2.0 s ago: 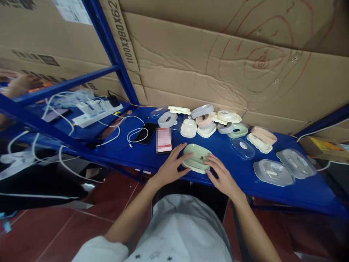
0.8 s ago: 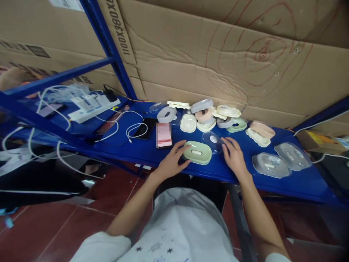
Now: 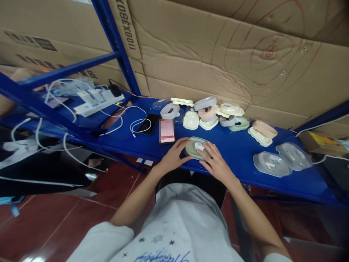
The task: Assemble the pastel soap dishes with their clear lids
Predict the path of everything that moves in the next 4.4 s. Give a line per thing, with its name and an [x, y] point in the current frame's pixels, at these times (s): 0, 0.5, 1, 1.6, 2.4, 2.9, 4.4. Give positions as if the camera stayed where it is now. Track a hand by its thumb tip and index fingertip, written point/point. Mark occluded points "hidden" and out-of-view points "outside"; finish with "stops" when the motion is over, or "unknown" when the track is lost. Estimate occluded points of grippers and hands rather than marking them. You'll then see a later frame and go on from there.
green soap dish: [197, 149] [198, 149] [199, 148] [200, 149] [244, 137] stops
clear lid: [199, 147] [199, 146] [201, 146] [202, 146] [246, 135] stops
cream soap dish base: [191, 120] [191, 120] [191, 120] [191, 120] [197, 144] [202, 147] hidden
pink soap dish: [207, 113] [207, 113] [207, 113] [207, 113] [205, 114] [213, 126] [200, 149]
left hand: [192, 157]/[193, 141] [192, 156]/[193, 142] [192, 156]/[194, 142] [191, 157]/[195, 143] [201, 158]/[208, 155] [196, 155]/[202, 149] [194, 158]/[193, 154]
right hand: [203, 161]/[197, 150] [204, 160]/[198, 150] [205, 160]/[201, 148] [207, 162]/[203, 150] [207, 126]/[202, 116] [217, 135]/[212, 131] [217, 121]/[216, 113]

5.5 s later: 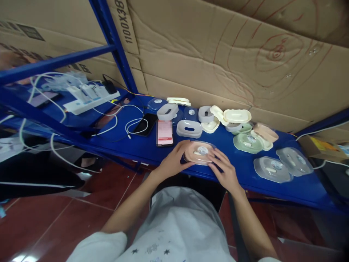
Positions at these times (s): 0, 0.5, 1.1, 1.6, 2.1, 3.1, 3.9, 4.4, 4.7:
pink soap dish: [199, 154] [198, 155] [263, 148] [271, 151] [274, 152] stops
clear lid: [201, 151] [199, 152] [266, 145] [273, 149] [276, 149] stops
lavender soap dish: [189, 129] [189, 129] [189, 129] [190, 129] [199, 143] [196, 146] [189, 137] [205, 153] [206, 154]
lavender soap dish: [206, 114] [206, 114] [206, 114] [206, 114] [206, 114] [218, 137] [215, 136] stops
cream soap dish base: [218, 114] [218, 114] [218, 114] [218, 114] [218, 114] [218, 114] [215, 134] [207, 166] [207, 166]
left hand: [193, 163]/[194, 144] [193, 163]/[193, 146] [194, 163]/[198, 149] [192, 150]/[196, 138] [196, 156]/[201, 149] [191, 155]/[193, 151] [183, 149]/[183, 144] [195, 162]/[201, 157] [194, 161]/[201, 155]
right hand: [211, 166]/[207, 155] [208, 167]/[203, 155] [257, 159]/[268, 147] [267, 158]/[287, 148] [250, 141]/[248, 136] [225, 151]/[221, 147] [218, 146]/[215, 141] [212, 169]/[213, 156] [211, 169]/[212, 159]

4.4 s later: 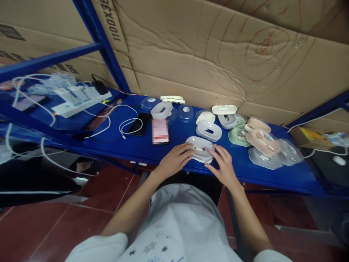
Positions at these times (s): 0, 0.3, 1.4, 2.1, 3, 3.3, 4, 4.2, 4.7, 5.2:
lavender soap dish: [200, 149] [202, 150] [192, 146] [192, 151] [197, 151] [197, 152] [199, 152] [218, 160] [234, 143] [236, 144]
lavender soap dish: [209, 130] [209, 130] [209, 130] [209, 130] [209, 130] [209, 130] [209, 130] [209, 130] [194, 139] [185, 132]
cream soap dish base: [206, 118] [206, 118] [206, 118] [206, 118] [206, 118] [206, 118] [206, 118] [206, 118] [206, 118] [203, 129]
clear lid: hidden hidden [198, 115] [189, 147] [198, 147] [198, 150] [202, 150] [221, 157] [236, 140] [237, 140]
left hand: [191, 158]/[196, 153] [190, 157]/[197, 151] [188, 156]/[192, 152] [188, 157]/[183, 147] [188, 156]/[190, 146] [187, 155]/[190, 144] [188, 157]/[189, 145] [191, 154]/[194, 141] [189, 148]/[193, 143] [179, 146]/[180, 139]
right hand: [208, 164]/[208, 151] [207, 164]/[207, 154] [195, 117]/[200, 114] [210, 153]/[205, 143] [204, 160]/[206, 152] [204, 160]/[202, 148] [205, 161]/[201, 148] [218, 166]/[217, 154] [228, 149]/[225, 138] [196, 144]/[197, 136]

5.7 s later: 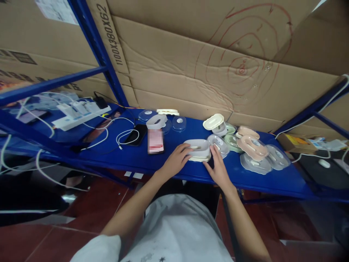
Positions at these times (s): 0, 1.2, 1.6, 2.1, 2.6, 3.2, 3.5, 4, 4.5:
lavender soap dish: [196, 148] [182, 155] [183, 157] [185, 156] [183, 156] [195, 140] [197, 132] [198, 127] [198, 127]
lavender soap dish: [156, 122] [156, 122] [156, 122] [156, 122] [156, 122] [160, 121] [159, 120] [169, 142] [177, 162]
cream soap dish base: [167, 111] [167, 111] [167, 111] [167, 111] [167, 111] [167, 111] [167, 111] [165, 113] [191, 141]
clear lid: [179, 124] [180, 124] [192, 142] [185, 153] [184, 153] [195, 137] [197, 129] [198, 124] [198, 124]
left hand: [190, 155]/[193, 151] [176, 165]/[179, 161] [176, 166]/[179, 158] [179, 164]/[184, 151] [179, 164]/[179, 151] [162, 130]/[160, 121] [159, 129]/[158, 124] [177, 163]/[177, 153] [175, 177]/[172, 172]
right hand: [206, 161]/[210, 146] [178, 134]/[178, 127] [197, 149]/[195, 142] [194, 165]/[186, 156] [194, 164]/[186, 155] [200, 153]/[194, 138] [187, 146]/[183, 138] [172, 119]/[171, 113] [196, 151]/[193, 147]

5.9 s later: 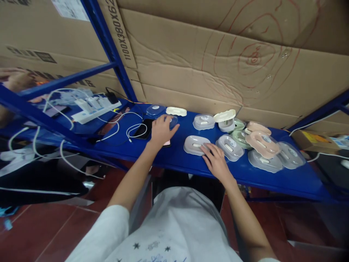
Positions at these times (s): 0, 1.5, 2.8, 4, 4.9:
lavender soap dish: [197, 145] [197, 148] [181, 127] stops
lavender soap dish: [227, 125] [227, 125] [227, 125] [199, 145] [192, 149]
cream soap dish base: [176, 111] [176, 111] [182, 123] [191, 155] hidden
clear lid: [172, 122] [197, 145] hidden [181, 124] [181, 124]
left hand: [179, 128]/[174, 121] [191, 153]/[195, 145] [176, 132]/[179, 130] [183, 158]/[189, 152] [162, 114]/[154, 106]
right hand: [205, 157]/[199, 148] [207, 157]/[202, 147] [195, 150]/[192, 143] [209, 153]/[205, 149] [198, 161]/[194, 155]

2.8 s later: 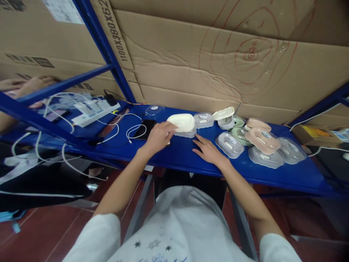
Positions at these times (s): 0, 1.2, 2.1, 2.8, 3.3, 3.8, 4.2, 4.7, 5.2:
lavender soap dish: [230, 145] [230, 145] [230, 145] [230, 145] [230, 145] [230, 145] [230, 145] [230, 145] [220, 138]
lavender soap dish: [226, 123] [198, 143] [192, 147] [194, 146] [197, 144] [197, 145] [193, 142] [181, 123] [181, 119]
cream soap dish base: [181, 122] [191, 154] hidden hidden hidden hidden hidden hidden hidden
clear lid: [231, 142] [231, 142] [231, 142] [231, 142] [231, 142] [231, 142] [231, 142] [231, 142] [220, 135]
clear lid: [154, 111] [154, 111] [156, 110] [194, 143] [197, 141] [197, 141] [193, 138] [181, 120] [180, 117]
left hand: [175, 131]/[178, 129] [184, 157]/[189, 151] [161, 114]/[153, 107] [190, 153]/[195, 140] [192, 151]/[197, 141] [192, 151]/[197, 142] [188, 147]/[191, 140] [182, 131]/[181, 119] [192, 129]/[190, 117]
right hand: [195, 149]/[192, 142] [209, 151]/[204, 147] [199, 160]/[195, 154] [200, 157]/[202, 141] [203, 154]/[201, 142] [204, 153]/[204, 139] [201, 151]/[202, 136] [203, 127]/[200, 119] [213, 142]/[218, 131]

